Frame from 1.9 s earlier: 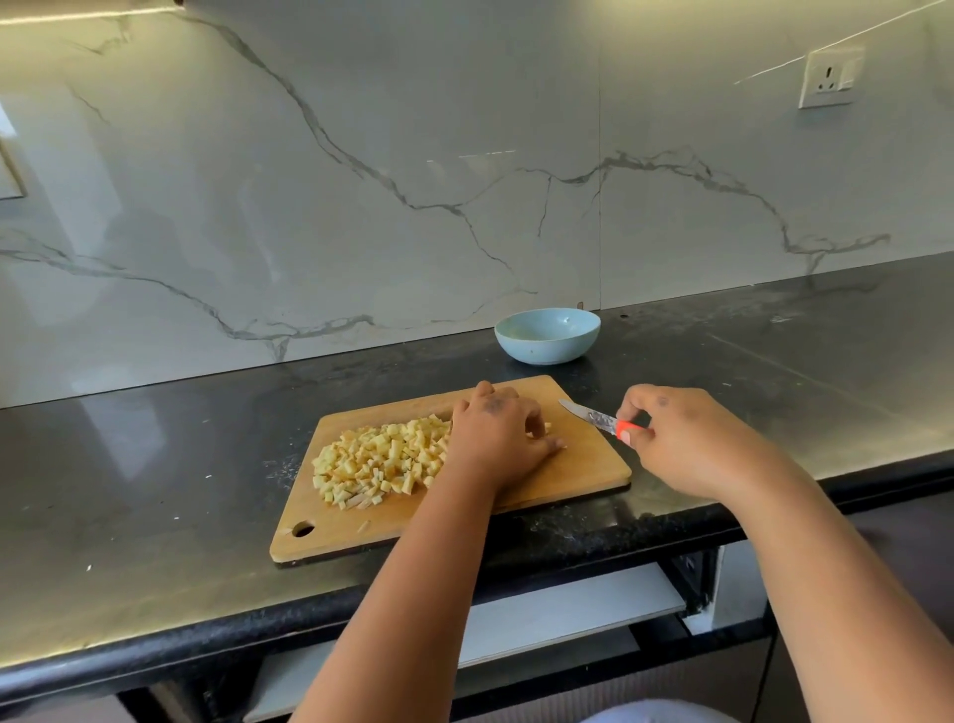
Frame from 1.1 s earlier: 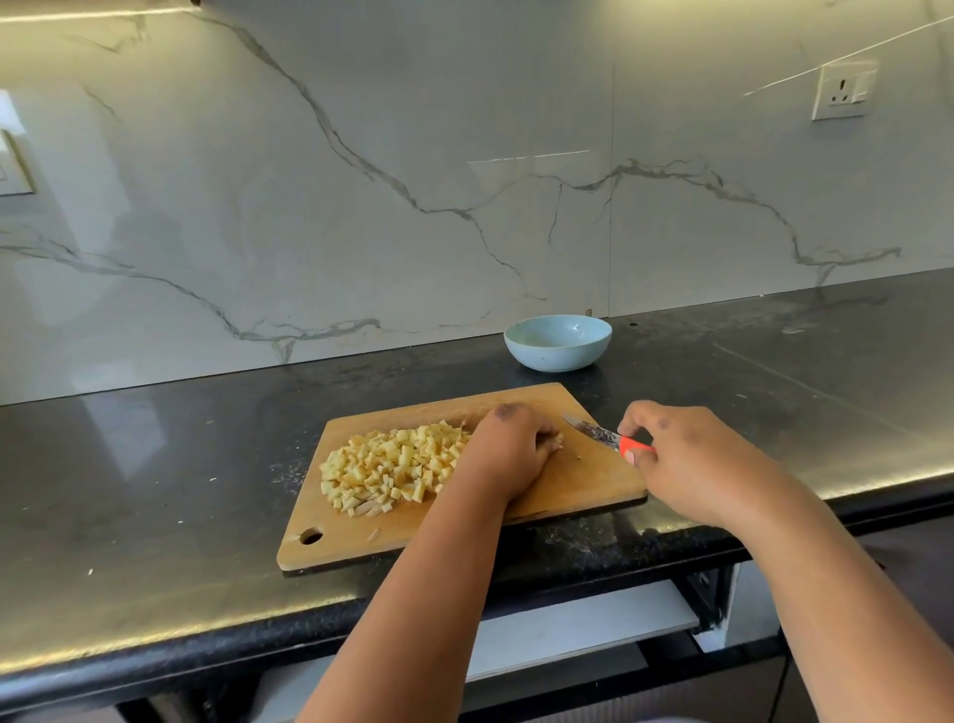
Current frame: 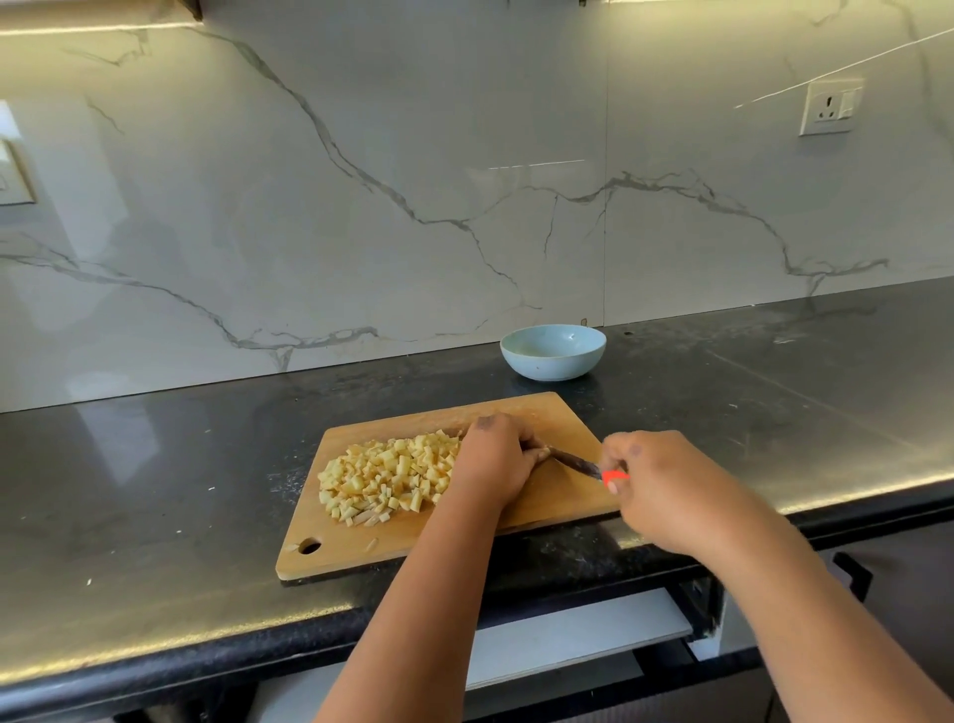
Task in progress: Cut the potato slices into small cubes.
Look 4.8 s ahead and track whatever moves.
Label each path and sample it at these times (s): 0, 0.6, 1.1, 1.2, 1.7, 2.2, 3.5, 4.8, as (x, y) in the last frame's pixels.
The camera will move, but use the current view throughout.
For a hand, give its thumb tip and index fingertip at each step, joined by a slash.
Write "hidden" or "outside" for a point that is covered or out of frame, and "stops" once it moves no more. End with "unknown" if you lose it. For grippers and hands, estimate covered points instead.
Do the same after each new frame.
small knife with red handle: (598, 471) (600, 437) (595, 454) (594, 454) (580, 467) (594, 457) (607, 446) (571, 425)
left hand: (546, 442)/(542, 439) (551, 442)/(543, 420) (544, 441)/(537, 436) (540, 441)/(535, 436) (538, 441)/(536, 440) (532, 442)/(527, 427) (575, 462)/(570, 409) (534, 421)/(534, 410)
right hand: (621, 480)/(604, 480) (611, 439)/(623, 447) (603, 447)/(603, 444) (602, 449)/(604, 452) (597, 474)/(587, 478) (605, 452)/(605, 463) (622, 435)/(621, 453) (600, 428)/(577, 413)

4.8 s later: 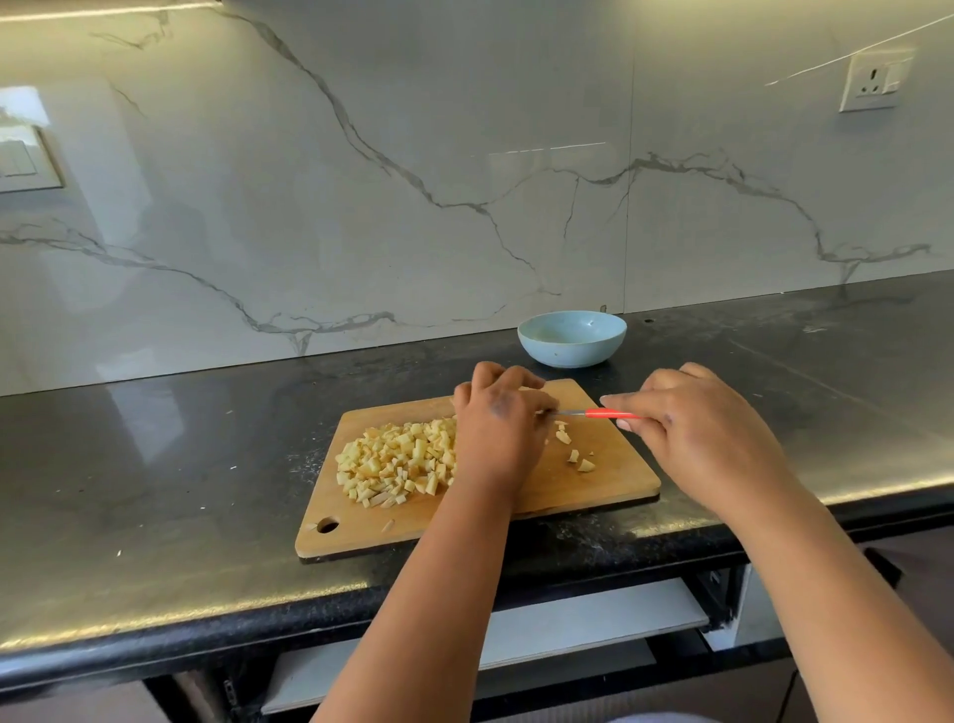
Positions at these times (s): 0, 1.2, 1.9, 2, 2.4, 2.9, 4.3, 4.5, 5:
small knife with red handle: (592, 413) (665, 426) stops
pile of potato cubes: (400, 461) (400, 461) (438, 457) (445, 456) (450, 457) (474, 449) (450, 448) stops
left hand: (552, 409)/(553, 398) (475, 373)/(491, 339) (352, 385)/(350, 409) (373, 399)/(368, 411) (405, 411)/(404, 418) (452, 386)/(452, 391) (360, 365)/(371, 374) (370, 375)/(377, 372) (383, 474)/(392, 467)
right hand: (621, 417)/(598, 401) (515, 429)/(486, 411) (492, 414)/(542, 398) (481, 409)/(530, 395) (455, 403)/(490, 392) (519, 372)/(512, 366) (430, 399)/(423, 406) (436, 445)/(428, 437) (452, 520)/(436, 530)

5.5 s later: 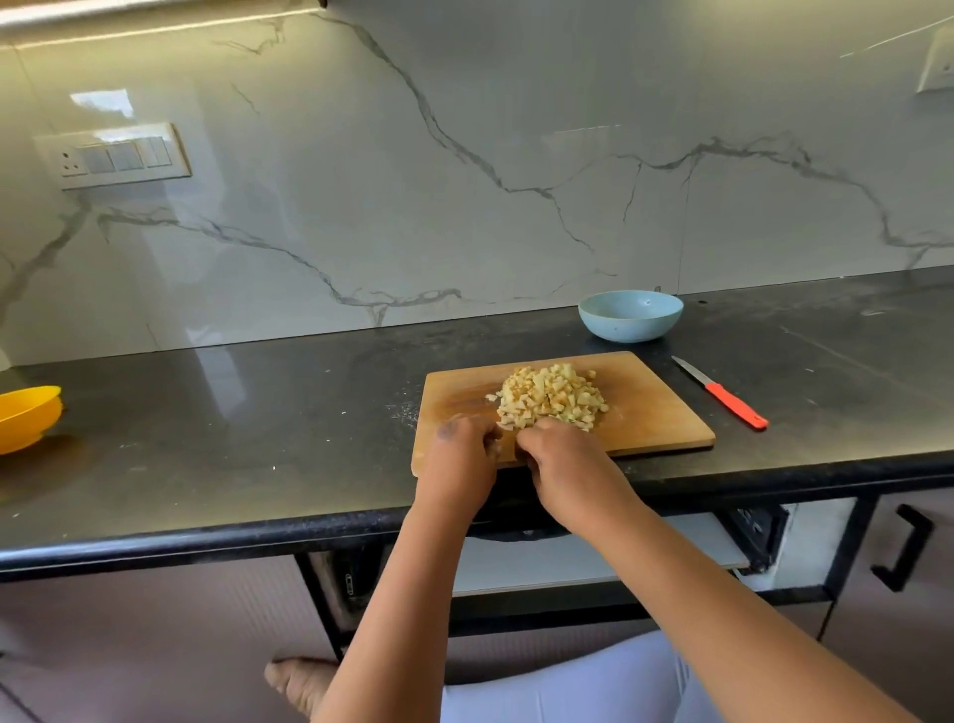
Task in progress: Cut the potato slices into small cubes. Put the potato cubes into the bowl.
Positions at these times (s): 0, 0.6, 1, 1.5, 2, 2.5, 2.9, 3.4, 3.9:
wooden cutting board: (552, 410) (552, 410) (552, 410) (552, 410) (537, 397) (507, 367) (527, 363) stops
light blue bowl: (630, 316) (630, 316) (630, 316) (630, 316) (630, 316) (630, 316) (626, 311) (620, 306) (551, 330)
pile of potato cubes: (549, 397) (549, 397) (549, 397) (549, 397) (549, 397) (502, 363) (504, 372) stops
left hand: (488, 436)/(497, 430) (523, 384)/(527, 360) (514, 391)/(512, 373) (532, 385)/(510, 381) (521, 411)/(468, 393) (460, 344)/(440, 363) (592, 319)/(562, 285) (622, 316)/(603, 306) (548, 349)/(510, 343)
right hand: (543, 455)/(531, 469) (562, 416)/(548, 408) (556, 454)/(537, 464) (562, 382)/(561, 386) (570, 393)/(585, 376) (542, 349)/(552, 363) (640, 301)/(658, 293) (637, 287)/(659, 278) (592, 323)/(588, 308)

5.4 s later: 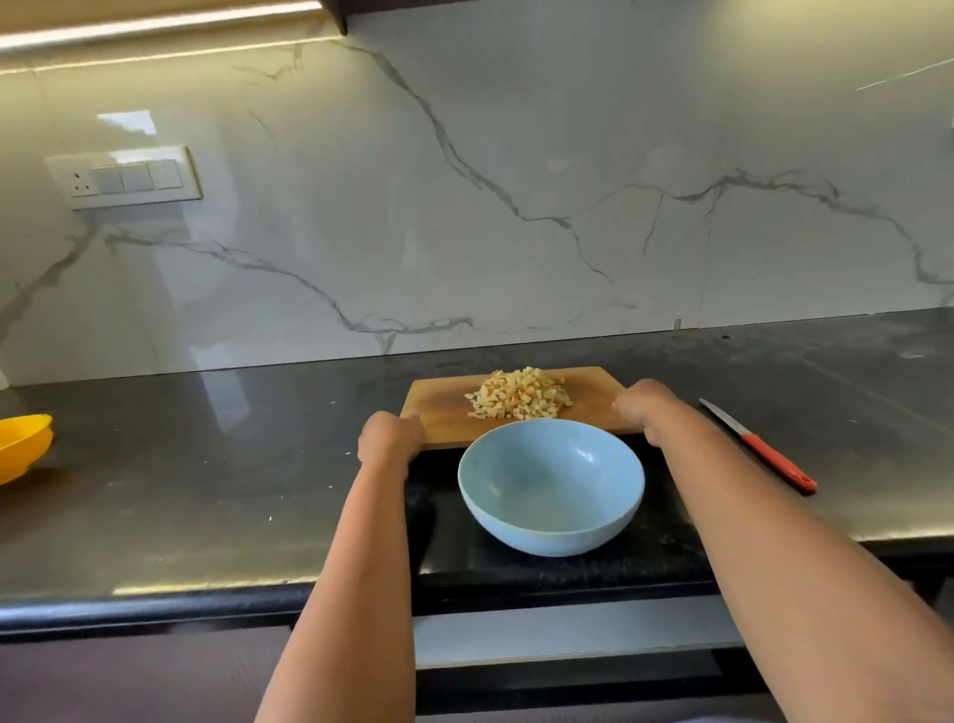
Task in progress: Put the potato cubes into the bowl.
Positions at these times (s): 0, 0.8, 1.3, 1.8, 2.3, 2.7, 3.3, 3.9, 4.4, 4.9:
wooden cutting board: (517, 407) (493, 364) (473, 375) (487, 383) stops
pile of potato cubes: (519, 394) (496, 348) (453, 362) (483, 368) (487, 371) (488, 372) (480, 374) (483, 377) (489, 376) (501, 373)
left hand: (407, 423)/(403, 439) (434, 381)/(450, 381) (422, 414)/(432, 396) (429, 418)/(440, 404) (431, 422)/(438, 412) stops
right hand: (620, 406)/(629, 405) (604, 348)/(634, 346) (413, 370)/(412, 333) (484, 419)/(465, 410) (537, 383)/(534, 384) (547, 425)/(540, 439) (477, 367)/(479, 344) (482, 391)/(483, 380) (513, 460)/(510, 461) (560, 340)/(529, 313)

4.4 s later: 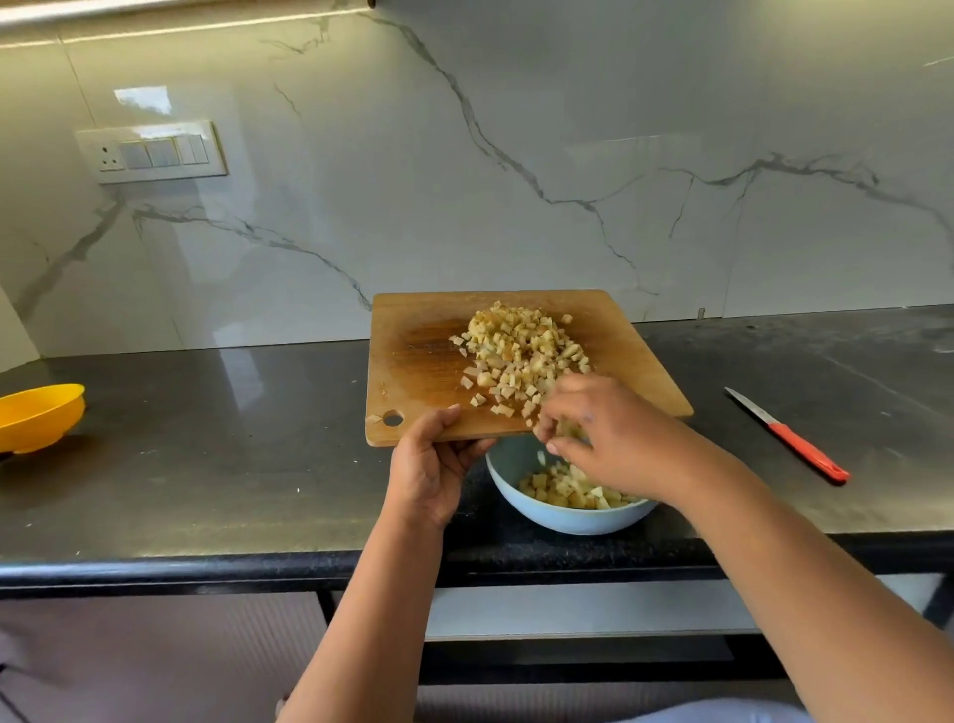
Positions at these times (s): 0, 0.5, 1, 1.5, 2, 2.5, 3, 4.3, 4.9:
pile of potato cubes: (519, 355) (526, 355) (517, 355) (515, 348) (515, 331) (517, 342) (515, 338) (571, 483) (571, 483)
left hand: (458, 407)/(468, 395) (462, 406)/(470, 393) (461, 407)/(467, 393) (460, 406)/(467, 392) (443, 387)/(462, 374) (460, 404)/(464, 393) stops
right hand: (541, 440)/(539, 440) (588, 323)/(556, 296) (585, 426)/(554, 422) (533, 421)/(522, 409) (459, 382)/(444, 374) (564, 360)/(560, 354) (567, 426)/(566, 436) (541, 433)/(560, 422) (581, 407)/(541, 424)

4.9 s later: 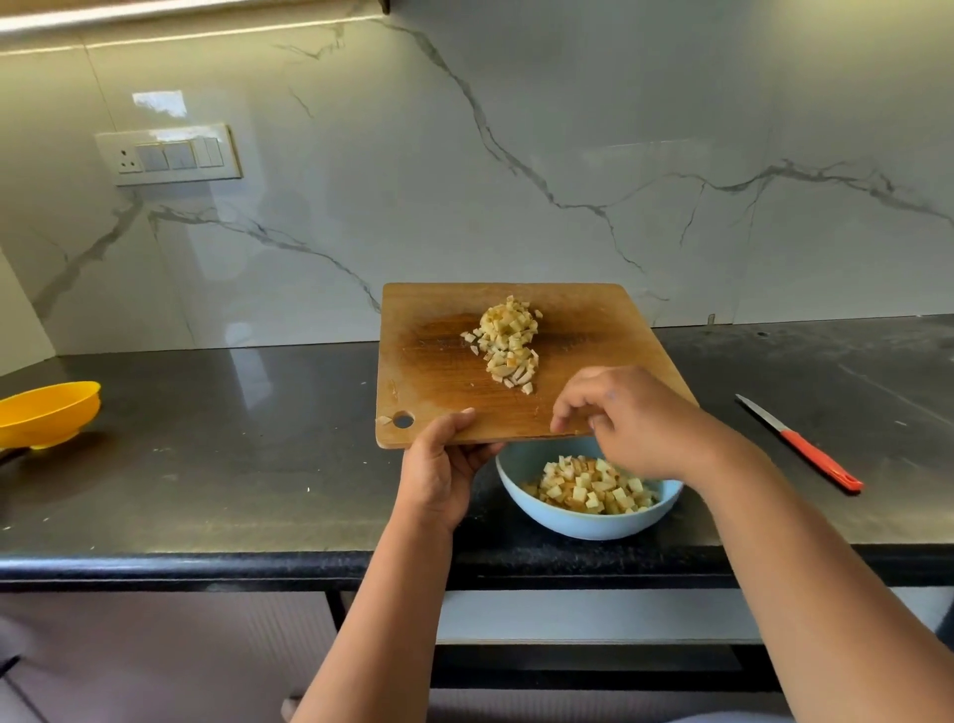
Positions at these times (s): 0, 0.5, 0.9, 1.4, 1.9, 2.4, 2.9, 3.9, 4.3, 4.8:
left hand: (474, 411)/(473, 394) (476, 411)/(469, 389) (474, 412)/(473, 397) (474, 413)/(474, 396) (482, 412)/(470, 393) (478, 413)/(473, 392) (472, 411)/(470, 393) (475, 412)/(473, 393) (468, 409)/(468, 393) (453, 403)/(457, 391)
right hand: (590, 411)/(550, 427) (476, 338)/(472, 352) (581, 438)/(551, 461) (561, 383)/(517, 378) (507, 350)/(519, 320) (488, 352)/(484, 340) (570, 456)/(568, 459) (506, 442)/(515, 453) (589, 432)/(553, 435) (594, 436)/(601, 372)

